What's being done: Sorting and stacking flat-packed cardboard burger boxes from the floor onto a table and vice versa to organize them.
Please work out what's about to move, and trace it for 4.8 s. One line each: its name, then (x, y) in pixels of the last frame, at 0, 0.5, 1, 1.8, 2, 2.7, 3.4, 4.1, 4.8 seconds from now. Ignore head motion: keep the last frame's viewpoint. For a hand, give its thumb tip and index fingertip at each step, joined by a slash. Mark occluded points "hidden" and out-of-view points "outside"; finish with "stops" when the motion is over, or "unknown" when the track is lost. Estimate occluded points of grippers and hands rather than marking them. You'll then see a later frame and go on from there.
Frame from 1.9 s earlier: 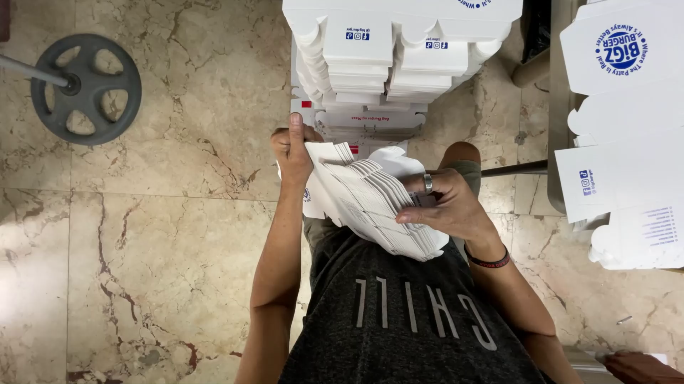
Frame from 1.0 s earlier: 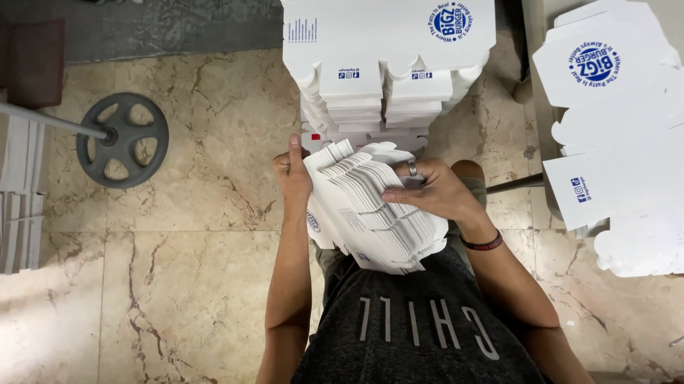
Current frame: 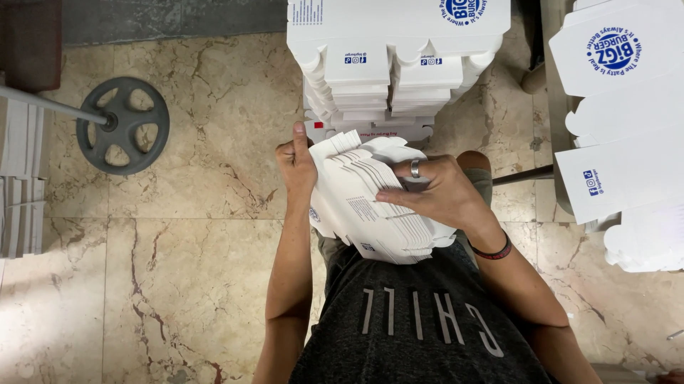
left hand: (299, 127)/(311, 165) (295, 132)/(310, 167) (301, 130)/(312, 168) (303, 133)/(317, 167) (307, 133)/(319, 169) (307, 132)/(318, 170) (306, 136)/(315, 173) (351, 122)/(344, 151) (352, 160)/(335, 151)
right hand: (377, 197)/(379, 180) (384, 208)/(383, 188) (402, 177)/(380, 161) (378, 202)/(375, 163) (389, 175)/(375, 164) (381, 212)/(377, 169) (384, 213)/(380, 173) (385, 208)/(415, 193) (383, 224)/(380, 222)

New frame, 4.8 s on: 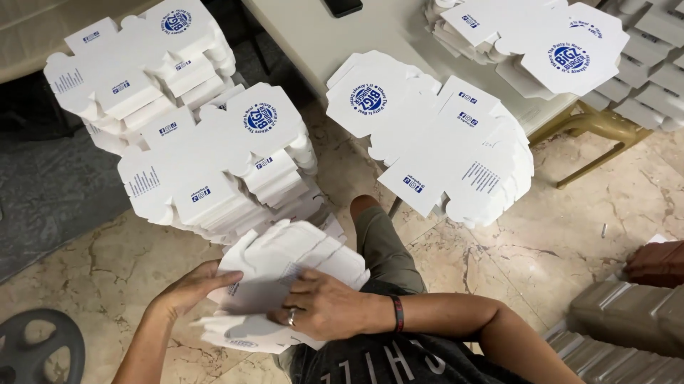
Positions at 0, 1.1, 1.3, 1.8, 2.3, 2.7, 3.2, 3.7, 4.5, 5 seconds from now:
bundle of flat white burger boxes: (280, 283) outside outside outside outside outside outside outside outside hidden
stack of flat white burger boxes: (430, 139) (420, 128) (425, 156) (435, 155) (456, 142) (467, 76) (452, 88) (447, 84) (455, 70) (131, 20)
left hand: (240, 273)/(230, 271) (474, 88)/(471, 79) (480, 125)/(494, 102) (383, 88)/(356, 83) (355, 130)/(337, 116) (355, 104)/(331, 69) (353, 106)/(322, 69) (348, 101)/(328, 57) (339, 109)/(317, 87) (28, 47)/(16, 34)
right hand: (280, 315)/(274, 315) outside outside (548, 167)/(516, 171) (534, 141)/(551, 110) (562, 92)/(593, 35) (543, 94)/(609, 31) (556, 80)/(597, 17) (566, 91)/(597, 75) outside

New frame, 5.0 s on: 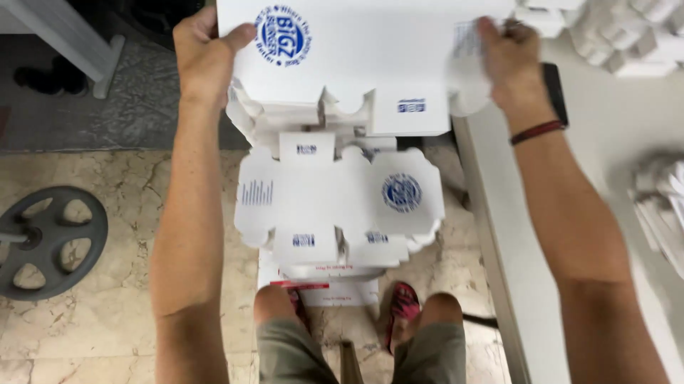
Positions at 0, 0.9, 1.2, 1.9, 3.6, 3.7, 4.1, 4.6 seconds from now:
stack of flat white burger boxes: (358, 48) outside outside outside (409, 116) stops
left hand: (253, 28)/(250, 12) (228, 12)/(222, 0) (236, 13)/(231, 4) (251, 45)/(243, 48) outside/(672, 363) outside outside outside
right hand: (479, 19)/(489, 33) (406, 9)/(412, 15) (409, 9)/(418, 21) (390, 25)/(396, 45) unknown

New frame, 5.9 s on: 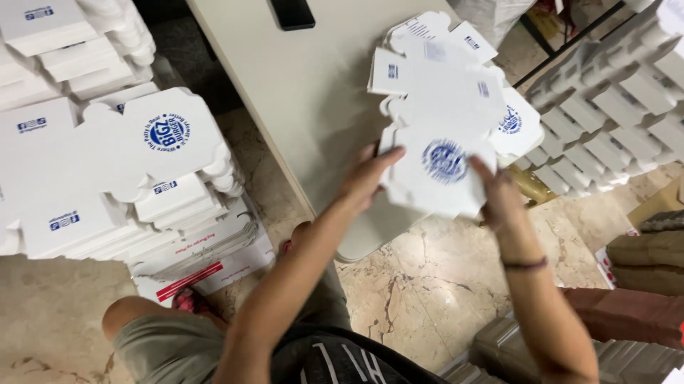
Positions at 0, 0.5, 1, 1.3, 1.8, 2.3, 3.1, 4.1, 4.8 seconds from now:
bundle of flat white burger boxes: (438, 119) (358, 195) (350, 173) (363, 161) (359, 169) (397, 126) (398, 118) outside (177, 366)
left hand: (412, 146)/(396, 145) (264, 209)/(266, 185) (290, 189)/(258, 173) (282, 147)/(244, 122) (285, 156)/(254, 136) (287, 128)/(257, 77) (303, 139)/(283, 114) unknown
right hand: (465, 155)/(471, 170) (351, 257)/(344, 264) (411, 136)/(435, 135) (426, 154)/(453, 147) (439, 147)/(453, 148) (491, 150)/(530, 111) (484, 129)/(517, 111) (83, 320)/(138, 297) (125, 352)/(152, 318)

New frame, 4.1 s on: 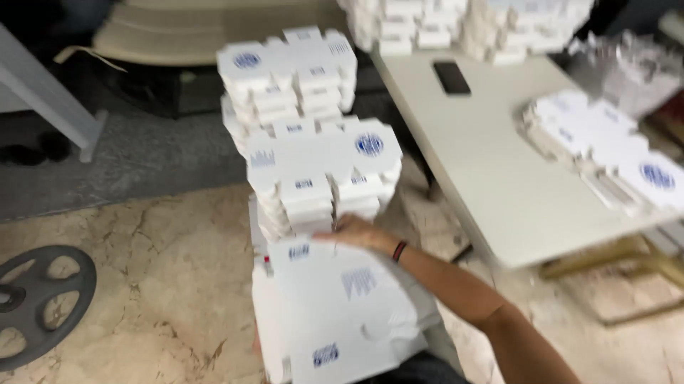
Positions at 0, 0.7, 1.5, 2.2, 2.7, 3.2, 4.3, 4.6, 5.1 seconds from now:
bundle of flat white burger boxes: (337, 304) (340, 313) (353, 318) (355, 308) (351, 304) (355, 300) (346, 300) stops
right hand: (315, 237)/(342, 238) (311, 285)/(328, 269) (395, 221)/(372, 242) (397, 299)/(389, 295) (381, 277)/(362, 267) (383, 292)/(371, 275) (377, 290)/(360, 270) (371, 262)/(353, 253) (368, 283)/(356, 263)

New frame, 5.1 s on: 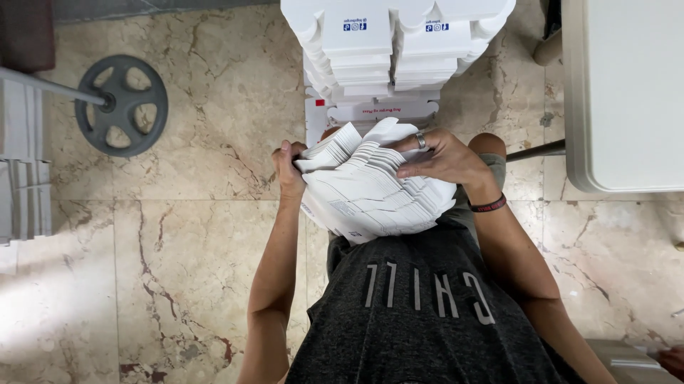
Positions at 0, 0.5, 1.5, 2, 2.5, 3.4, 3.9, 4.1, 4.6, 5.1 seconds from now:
right hand: (395, 179)/(387, 154) (386, 158)/(379, 135) (390, 179)/(382, 153) (393, 157)/(374, 148) (389, 182)/(378, 147) (386, 183)/(377, 150) (387, 158)/(371, 160) (379, 181)/(370, 159) (381, 186)/(372, 157) (382, 160)/(364, 160)

